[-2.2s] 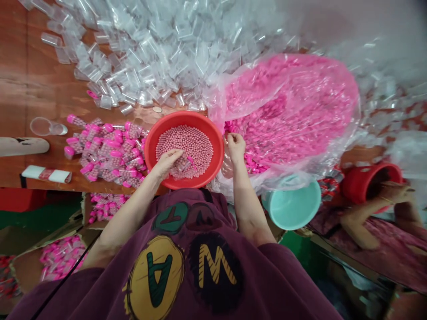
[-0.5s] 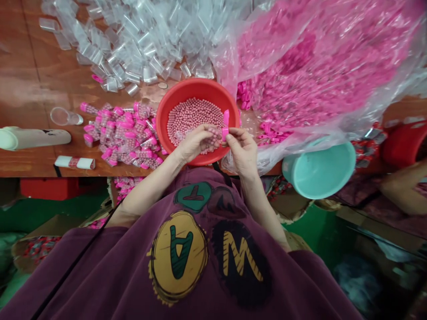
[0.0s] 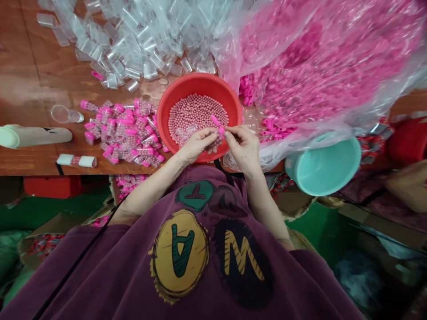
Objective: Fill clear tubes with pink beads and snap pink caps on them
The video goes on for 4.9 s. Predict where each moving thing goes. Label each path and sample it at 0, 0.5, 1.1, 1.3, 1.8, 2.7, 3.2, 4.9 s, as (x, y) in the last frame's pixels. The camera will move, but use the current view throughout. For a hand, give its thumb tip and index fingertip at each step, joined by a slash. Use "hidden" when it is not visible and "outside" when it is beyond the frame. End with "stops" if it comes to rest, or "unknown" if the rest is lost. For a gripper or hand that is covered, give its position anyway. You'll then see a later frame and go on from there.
clear plastic tube: (214, 138) (213, 140) (214, 161) (211, 149) (222, 148) (145, 134) stops
pink cap with loop: (221, 131) (218, 133) (223, 163) (220, 146) (233, 146) hidden hidden hidden
clear plastic tube: hidden hidden hidden hidden hidden (199, 138) (199, 134) (218, 124)
left hand: (225, 132)/(222, 135) (225, 131)/(220, 137) (226, 165)/(222, 167) (222, 146)/(217, 150) (238, 145)/(233, 148) (172, 127)/(177, 123) (195, 126)/(196, 129) (219, 124)/(222, 123)
right hand: (223, 130)/(221, 131) (219, 134)/(216, 137) (213, 106)/(201, 126) (213, 121)/(201, 131) (243, 112)/(213, 121) (201, 133)/(204, 130) (200, 139)/(202, 137) (228, 133)/(222, 133)

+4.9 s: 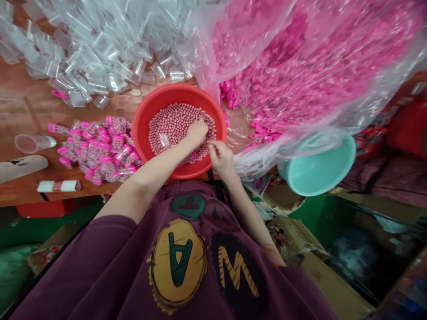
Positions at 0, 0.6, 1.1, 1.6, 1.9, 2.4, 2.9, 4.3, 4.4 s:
clear plastic tube: (202, 130) (183, 140) (178, 150) (176, 157) (178, 154) (179, 153) (178, 156) (191, 172) (192, 166)
pink cap with loop: (193, 156) (192, 147) (191, 139) (176, 159) (178, 155) (180, 148) (174, 156) (194, 177) (194, 169)
left hand: (203, 130)/(207, 128) (186, 146)/(191, 133) (177, 152)/(184, 145) (176, 150)/(178, 152) (175, 151)/(179, 149) (174, 156)/(185, 142) (183, 153)/(186, 147) (199, 173)/(197, 175) (202, 170)/(200, 171)
right hand: (210, 145)/(205, 143) (190, 145)/(190, 143) (190, 140)/(191, 133) (182, 156)/(179, 152) (185, 152)/(181, 148) (190, 148)/(185, 141) (182, 153)/(178, 149) (197, 144)/(174, 138) (204, 140)/(184, 133)

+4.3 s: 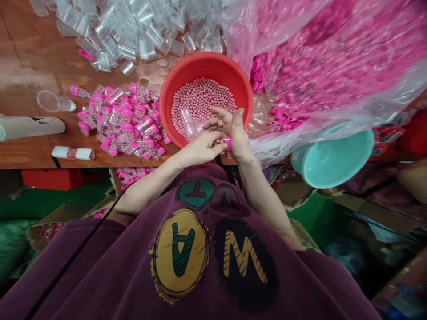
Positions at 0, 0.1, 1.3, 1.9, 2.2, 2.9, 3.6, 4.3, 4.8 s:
clear plastic tube: hidden hidden (204, 128) (206, 129) (200, 122) (229, 120) (209, 119) (204, 115) (205, 120)
right hand: (237, 109)/(204, 109) (241, 108)/(212, 107) (210, 130)/(208, 119) (211, 130)/(207, 124) (220, 131)/(214, 120) (243, 98)/(241, 96) (256, 116)/(251, 109) (225, 132)/(219, 123) (222, 133)/(217, 122)

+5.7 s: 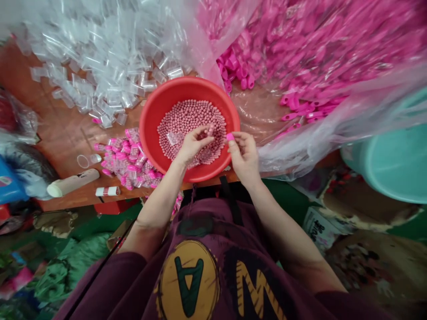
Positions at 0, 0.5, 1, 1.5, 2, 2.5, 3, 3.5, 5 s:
clear plastic tube: (208, 132) (212, 138) (211, 132) (205, 131) (202, 139) (206, 137) (207, 137) (205, 144) (203, 152)
pink cap with loop: (230, 137) (224, 124) (213, 121) (205, 120) (203, 132) (204, 128) (208, 127) (209, 135) (209, 142)
left hand: (215, 139)/(213, 128) (195, 146)/(203, 138) (185, 153)/(195, 133) (168, 132)/(187, 133) (173, 133)/(184, 141) (182, 141)/(190, 139) (184, 141)/(192, 141) (183, 146)/(189, 149) (184, 157)/(189, 157)
right hand: (229, 140)/(229, 133) (211, 128)/(212, 117) (187, 137)/(188, 125) (173, 136)/(176, 126) (174, 147)/(174, 142) (177, 142)/(178, 136) (182, 140)/(187, 134) (189, 145)/(192, 141) (189, 157)/(190, 142)

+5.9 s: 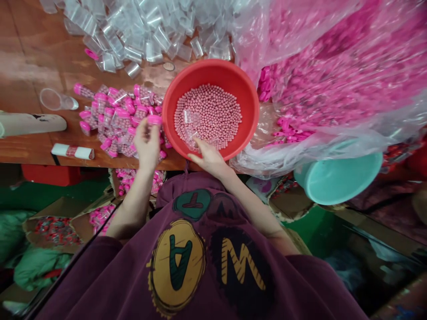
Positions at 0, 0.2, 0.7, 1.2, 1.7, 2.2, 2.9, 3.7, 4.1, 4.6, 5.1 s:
clear plastic tube: (148, 127) (147, 83) stops
pink cap with loop: (154, 120) (139, 81) stops
clear plastic tube: hidden (199, 121) (201, 124) (209, 123) (216, 114) (232, 120) (227, 134) (211, 134) (210, 135) (208, 136) (221, 141)
pink cap with loop: hidden hidden hidden hidden hidden (262, 99) (252, 108) (233, 125) (235, 130) (233, 127) (234, 137)
left hand: (181, 121)/(181, 116) (174, 116)/(173, 110) (198, 130)/(200, 120) (215, 127)/(213, 117) (217, 117)/(222, 118) (237, 127)/(237, 116) (226, 122)/(234, 125) (207, 124)/(220, 121) (208, 146)/(217, 122) (209, 142)/(215, 125) (236, 148)/(237, 131)
right hand: (191, 152)/(193, 136) (201, 126)/(199, 118) (206, 114)/(206, 116) (211, 120)/(208, 122) (266, 112)/(260, 118) (262, 96)/(263, 99) (247, 128)/(245, 127) (233, 127)/(232, 122) (233, 131)/(234, 127) (231, 129)/(233, 125) (240, 145)/(230, 129)

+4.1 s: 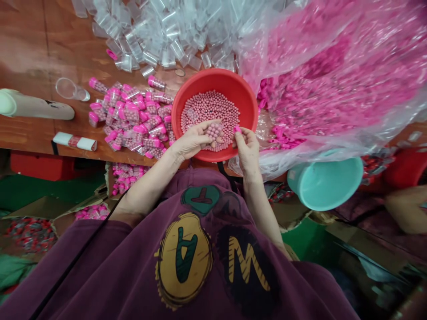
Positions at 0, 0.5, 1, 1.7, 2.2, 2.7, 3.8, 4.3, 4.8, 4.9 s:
clear plastic tube: (215, 132) (215, 130) (231, 130) (244, 140) (243, 137) (248, 137) (159, 132) hidden hidden hidden
pink cap with loop: (238, 130) (236, 126) (243, 125) (255, 137) (256, 136) (261, 132) (166, 129) hidden hidden hidden
clear plastic tube: hidden hidden hidden hidden hidden hidden (197, 128) (201, 122) (200, 107) (200, 101)
left hand: (214, 141)/(222, 121) (216, 135)/(221, 122) (245, 134)/(243, 124) (269, 143)/(258, 139) (262, 141)/(256, 133) (268, 138)/(259, 134) (170, 130)/(168, 128) (192, 126)/(200, 119) (205, 111)/(205, 116) (205, 107)/(207, 112)
right hand: (236, 130)/(236, 128) (236, 127)/(236, 125) (248, 132)/(240, 118) (265, 148)/(254, 135) (269, 142)/(288, 115) (256, 144)/(262, 121) (190, 135)/(194, 119) (200, 128)/(199, 117) (233, 133)/(232, 125) (251, 135)/(247, 130)

